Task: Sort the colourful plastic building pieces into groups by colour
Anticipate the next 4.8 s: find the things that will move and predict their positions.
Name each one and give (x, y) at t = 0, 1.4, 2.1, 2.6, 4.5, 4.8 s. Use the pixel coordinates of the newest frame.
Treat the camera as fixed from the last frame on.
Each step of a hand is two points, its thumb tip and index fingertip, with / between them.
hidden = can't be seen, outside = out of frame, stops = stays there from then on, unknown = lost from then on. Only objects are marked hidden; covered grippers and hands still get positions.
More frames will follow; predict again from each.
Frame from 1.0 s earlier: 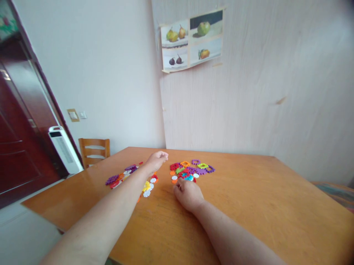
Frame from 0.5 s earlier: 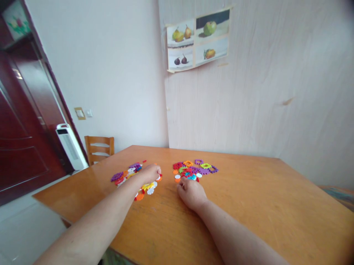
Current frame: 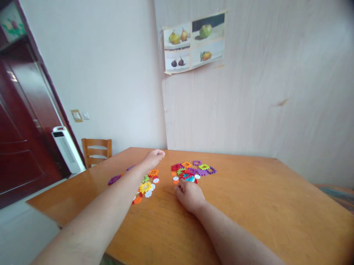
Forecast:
left hand: (165, 156)/(165, 157) (155, 170)/(157, 169) (160, 167)/(157, 166) (150, 150)/(151, 155) (129, 178)/(132, 179) (122, 179)/(130, 181)
right hand: (179, 189)/(180, 192) (180, 188)/(180, 192) (180, 189)/(180, 192) (180, 189)/(180, 192) (181, 189)/(183, 192) (187, 195)/(189, 196)

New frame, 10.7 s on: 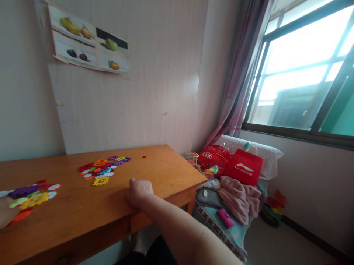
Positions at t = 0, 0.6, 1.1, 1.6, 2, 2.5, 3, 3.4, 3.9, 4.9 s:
lime green square frame: hidden hidden (99, 173) (119, 173) (119, 173) (119, 169) stops
right hand: (129, 190)/(132, 186) (129, 189)/(132, 187) (129, 189)/(132, 188) (128, 191)/(131, 191) (125, 192)/(128, 188) (113, 178)/(115, 177) (107, 182)/(109, 186) stops

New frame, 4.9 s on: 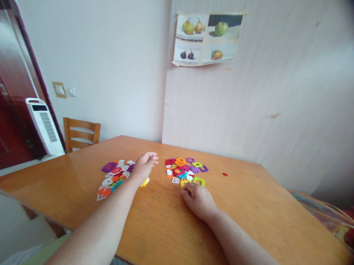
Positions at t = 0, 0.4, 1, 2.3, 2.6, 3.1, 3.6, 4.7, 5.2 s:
yellow gear piece: (145, 182) (145, 182) (146, 174) (175, 180) stops
purple gear piece: hidden hidden hidden (132, 169) (132, 169) (141, 165) (189, 171) stops

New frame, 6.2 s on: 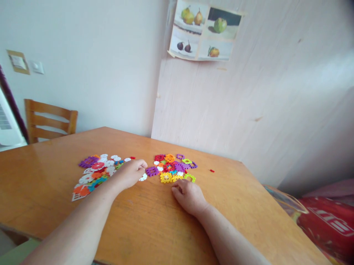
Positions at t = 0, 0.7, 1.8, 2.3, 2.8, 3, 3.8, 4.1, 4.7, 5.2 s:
purple square lattice piece: (152, 172) (152, 172) (163, 171) (166, 174) stops
white round disc: (143, 177) (143, 178) (178, 176) stops
large purple toothed piece: (88, 162) (88, 162) (88, 162) (88, 162) (88, 162) (94, 163) (118, 166) (118, 162) (171, 166) (190, 171)
left hand: (144, 171)/(147, 172) (146, 181)/(141, 179) (159, 174)/(163, 172) (150, 164)/(152, 165) unknown

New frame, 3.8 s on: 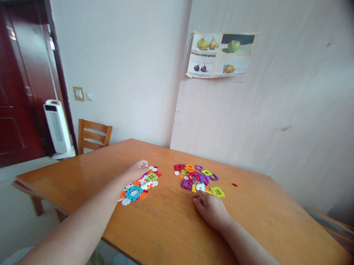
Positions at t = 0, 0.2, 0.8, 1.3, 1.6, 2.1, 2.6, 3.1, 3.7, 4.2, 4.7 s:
large purple toothed piece: (145, 174) (145, 170) (193, 176) (212, 183) stops
orange square piece: hidden hidden hidden hidden hidden (181, 172) (195, 178) stops
left hand: (150, 168)/(149, 166) (148, 174)/(149, 169) (168, 155)/(170, 159) (153, 173)/(150, 170) (151, 170)/(150, 172) (164, 164)/(166, 162) (158, 175)/(158, 176) (160, 175)/(161, 175) (157, 161)/(159, 159) (156, 173)/(157, 174) (159, 169)/(159, 172)

